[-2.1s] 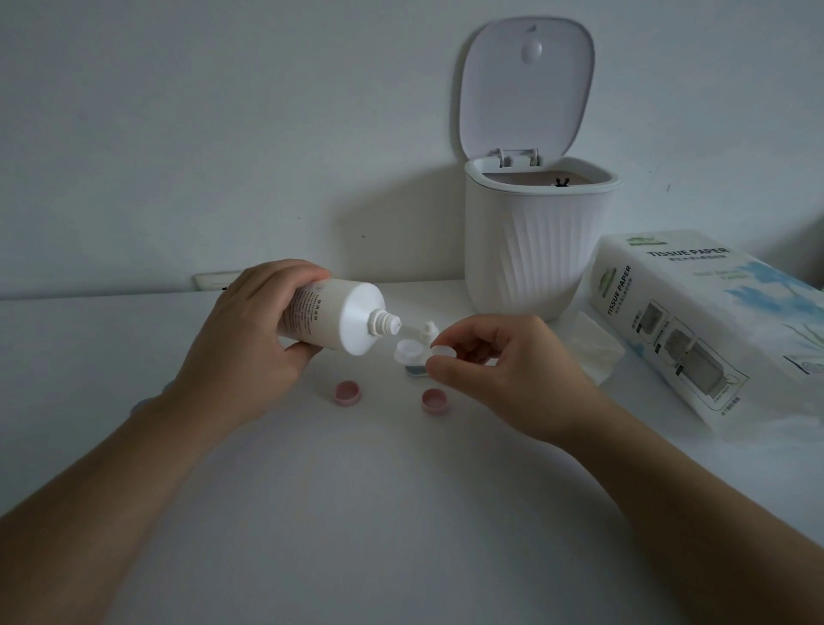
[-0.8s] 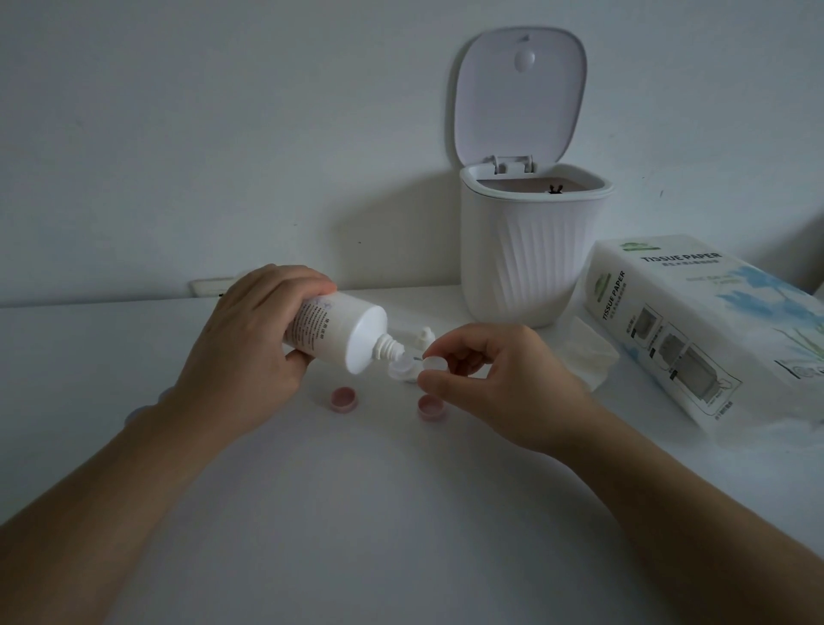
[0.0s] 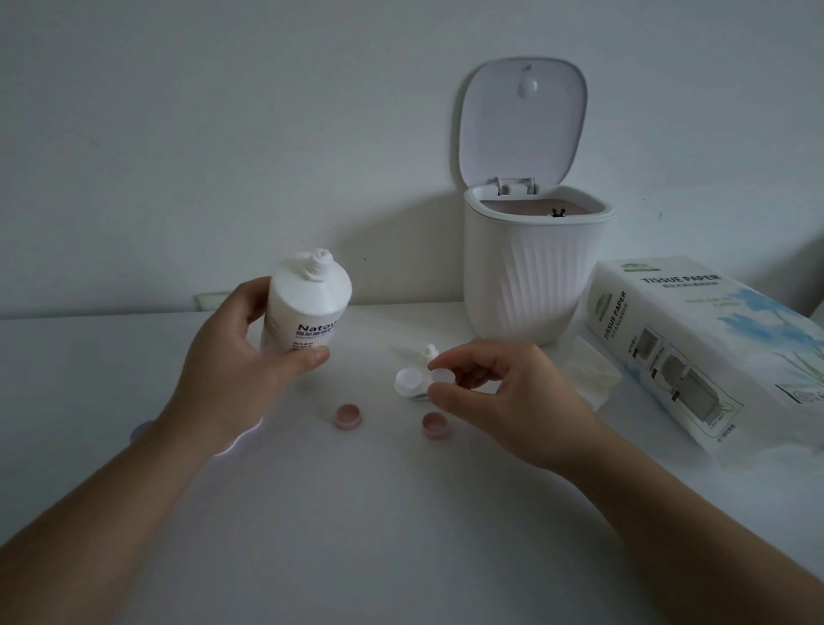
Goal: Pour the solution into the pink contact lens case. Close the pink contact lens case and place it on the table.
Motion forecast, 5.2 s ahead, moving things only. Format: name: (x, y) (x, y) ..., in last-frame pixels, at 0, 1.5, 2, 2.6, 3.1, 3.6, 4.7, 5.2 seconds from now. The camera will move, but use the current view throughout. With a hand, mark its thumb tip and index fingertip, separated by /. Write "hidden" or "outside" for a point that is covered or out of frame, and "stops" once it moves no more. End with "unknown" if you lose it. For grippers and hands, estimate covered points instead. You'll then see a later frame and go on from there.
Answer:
white contact lens solution bottle: (304, 312) (283, 304) stops
white base of light pink lens case: (425, 381) (417, 390) (402, 387) (400, 395) (403, 397) stops
light pink lens case cap: (435, 425) (435, 425) (435, 425) (438, 418) (455, 359) (423, 384) stops
left hand: (324, 345)/(297, 285) (399, 415)/(403, 371) (396, 404)/(396, 383) (391, 411)/(391, 384) (392, 414)/(396, 389) (393, 403)/(395, 379) (399, 404)/(400, 385) (403, 402)/(398, 387)
right hand: (430, 388)/(428, 372) (424, 403)/(419, 384) (428, 408)/(433, 374) (430, 426)/(433, 418) (453, 362)/(443, 342) (425, 392)/(410, 371) (413, 411)/(428, 385) (411, 408)/(417, 376)

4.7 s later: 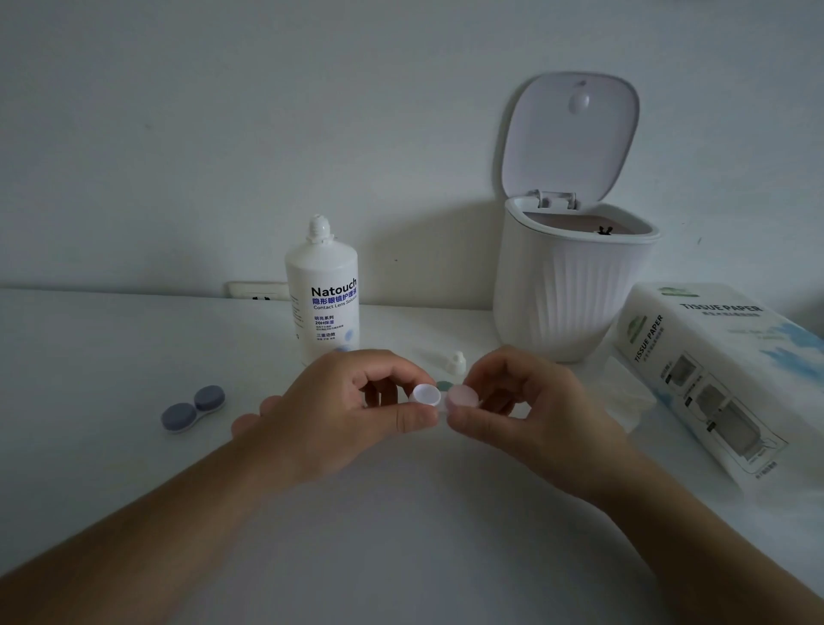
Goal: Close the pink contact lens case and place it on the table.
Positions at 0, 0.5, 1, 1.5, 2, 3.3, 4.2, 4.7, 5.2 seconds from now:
light pink lens case cap: hidden hidden hidden hidden hidden (383, 403) (423, 393) (423, 404) (427, 397)
left hand: (437, 410)/(435, 390) (439, 408)/(433, 392) (435, 406)/(433, 389) (432, 407)/(433, 388) (433, 413)/(432, 389) (392, 408)/(409, 387) (433, 411)/(419, 381) (433, 419)/(419, 396) (431, 410)/(426, 392)
right hand: (449, 419)/(463, 393) (447, 415)/(452, 382) (443, 415)/(456, 370) (451, 403)/(440, 381) (451, 410)/(446, 399) (460, 401)/(456, 393) (451, 417)/(447, 400) (451, 422)/(442, 402) (452, 415)/(448, 396)

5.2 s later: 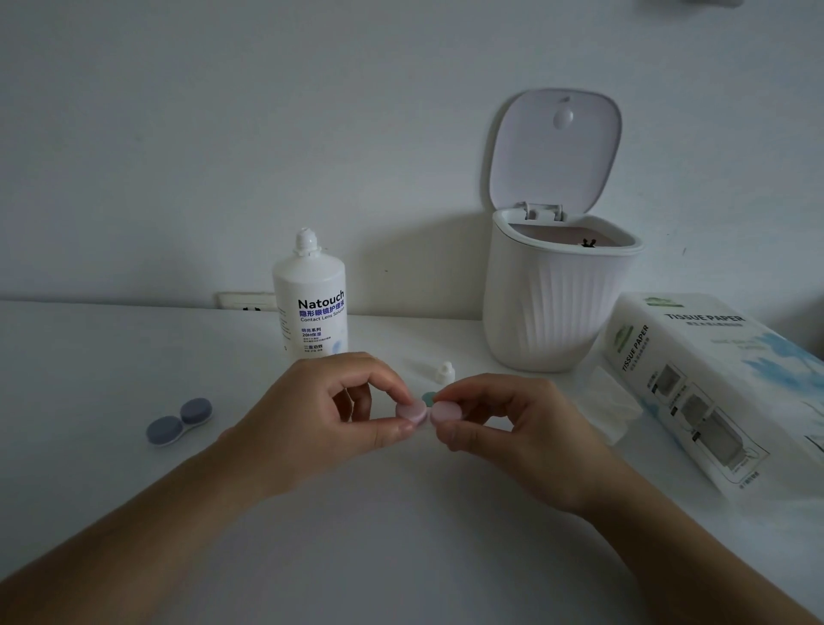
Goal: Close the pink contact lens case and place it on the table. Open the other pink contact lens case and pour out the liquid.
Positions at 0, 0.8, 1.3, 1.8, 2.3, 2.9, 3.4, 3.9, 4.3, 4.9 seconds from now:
white base of light pink lens case: (429, 416) (428, 416) (429, 414) (428, 416) (427, 417) (422, 428) (423, 436) (421, 438) (421, 432) (421, 431)
light pink lens case cap: (445, 412) (446, 412) (447, 410) (446, 412) (443, 414) (440, 426) (440, 434) (436, 435) (436, 428) (435, 426)
light pink lens case cap: (412, 410) (411, 410) (411, 409) (411, 411) (409, 413) (405, 424) (408, 430) (406, 433) (406, 426) (406, 426)
left hand: (417, 423)/(412, 404) (422, 434)/(425, 382) (418, 437)/(426, 373) (420, 443)/(426, 377) (422, 442)/(415, 402) (415, 442)/(409, 422) (420, 451)/(416, 426) (420, 434)/(409, 422) (347, 425)/(328, 411) (260, 433)/(224, 444)
right hand: (438, 427)/(434, 408) (439, 426)/(432, 408) (439, 426)/(435, 407) (437, 427)/(434, 406) (436, 428)/(429, 403) (435, 445)/(426, 423) (435, 452)/(431, 432) (430, 440)/(435, 434) (432, 428)/(432, 416) (445, 428)/(450, 413)

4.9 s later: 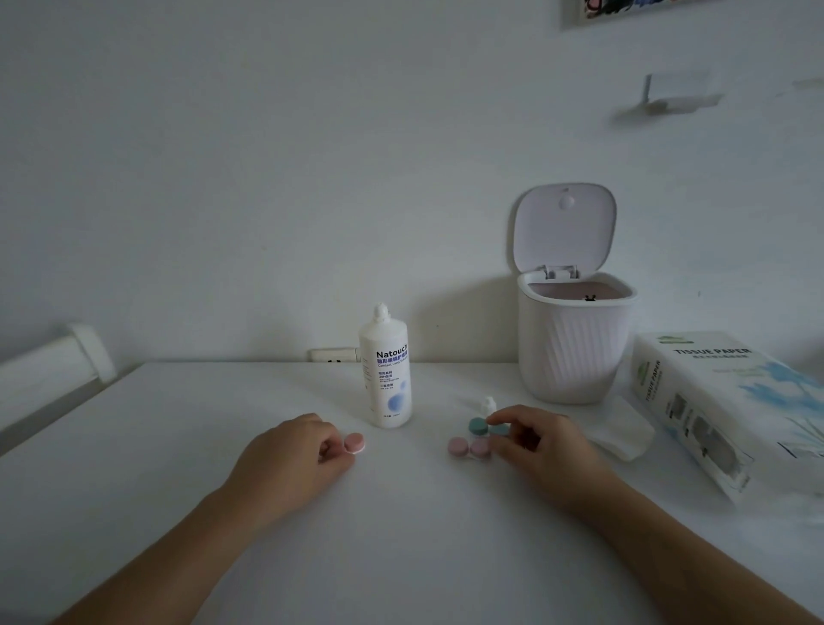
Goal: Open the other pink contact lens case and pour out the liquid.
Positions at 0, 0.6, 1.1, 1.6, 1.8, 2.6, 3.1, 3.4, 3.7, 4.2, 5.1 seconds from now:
white base of coral pink lens case: (344, 450) (461, 468) (463, 484) stops
coral pink lens case cap: (354, 442) (473, 466) (475, 482) (476, 482) (480, 483) (478, 482) (479, 482) (486, 460) (519, 441) stops
coral pink lens case cap: (332, 451) (449, 466) (451, 480) stops
left hand: (351, 450)/(326, 458) (462, 484)/(460, 465) (462, 501)/(459, 473) (466, 505)/(460, 484) (468, 507)/(461, 485) (467, 508)/(464, 478) (469, 508)/(463, 482) (467, 503)/(461, 482) (466, 504)/(459, 483) (468, 507)/(458, 482) (461, 500)/(465, 485)
right hand: (487, 444)/(489, 432) (471, 481)/(471, 455) (472, 487)/(481, 479) (473, 495)/(484, 488) (478, 488)/(492, 491) (480, 492)/(466, 476) (470, 495)/(473, 482) (481, 465)/(464, 449) (509, 447)/(522, 439) (496, 445)/(499, 438) (476, 498)/(474, 478)

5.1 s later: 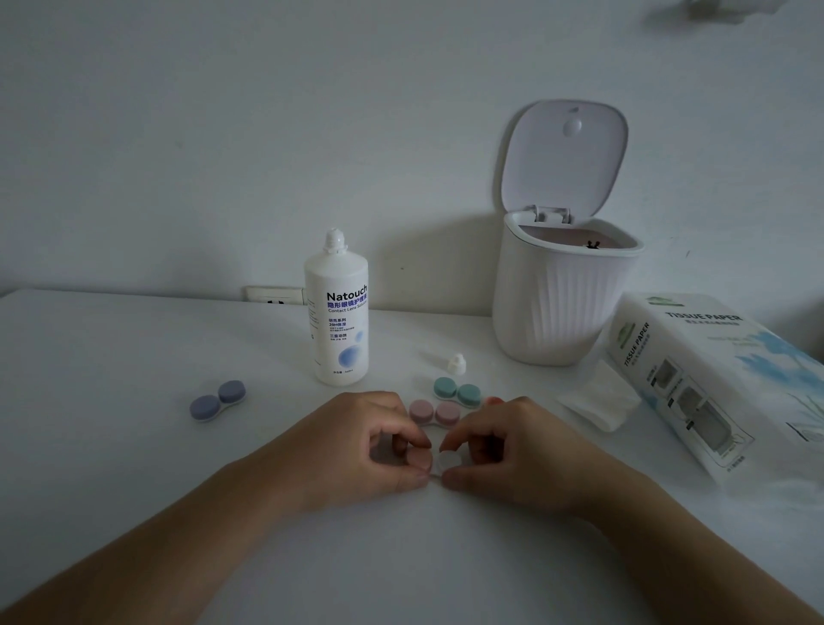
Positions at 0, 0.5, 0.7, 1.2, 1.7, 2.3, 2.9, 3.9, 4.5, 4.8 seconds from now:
coral pink lens case cap: (418, 457) (418, 458) (418, 458) (418, 459) (417, 457) (417, 456) (416, 457) (396, 409) (371, 408) hidden
left hand: (424, 476)/(428, 458) (429, 478)/(427, 462) (429, 475)/(425, 462) (434, 474)/(424, 459) (447, 501)/(438, 431) (425, 464)/(435, 440) (429, 486)/(422, 432) (416, 427)/(393, 403) (393, 414)/(395, 390) (422, 483)/(421, 436)

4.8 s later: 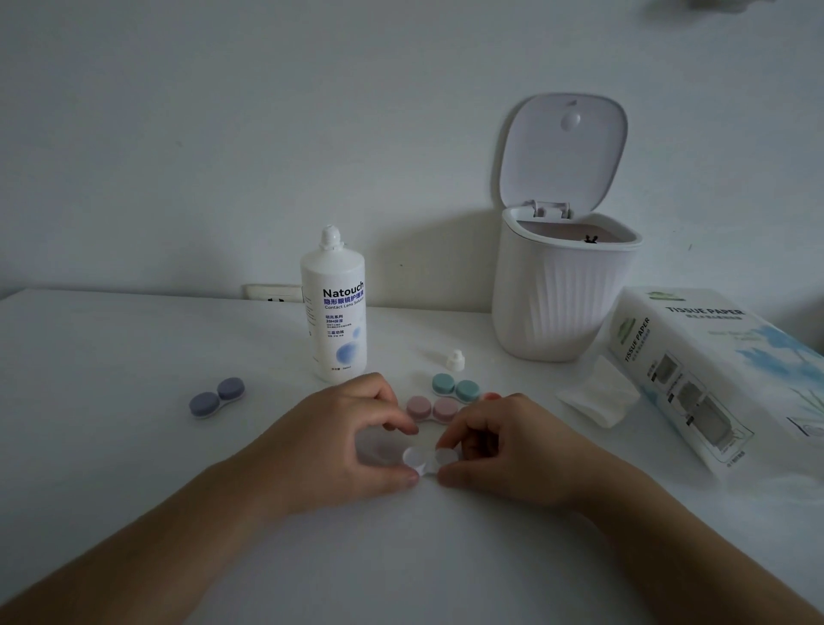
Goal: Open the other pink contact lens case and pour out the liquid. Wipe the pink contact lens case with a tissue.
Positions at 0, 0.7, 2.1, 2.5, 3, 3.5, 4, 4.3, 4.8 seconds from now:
white base of coral pink lens case: (430, 460) (431, 460) (461, 343) (535, 197) (542, 210) (559, 201) hidden hidden hidden
folded white tissue: (600, 393) (600, 393) (617, 380) (642, 373) (651, 370) (660, 371) stops
left hand: (417, 479)/(418, 432) (421, 475)/(417, 454) (457, 345)/(447, 338) (511, 197)/(507, 207) (541, 205)/(544, 205) (547, 177)/(552, 192) (538, 172)/(559, 192) (524, 179)/(537, 193) (533, 183)/(535, 193)
right hand: (439, 474)/(440, 453) (551, 333)/(550, 312) (574, 383)/(588, 406) (570, 384)/(570, 381) (569, 382)/(573, 389) (569, 382)/(580, 401) (569, 382)/(572, 392) stops

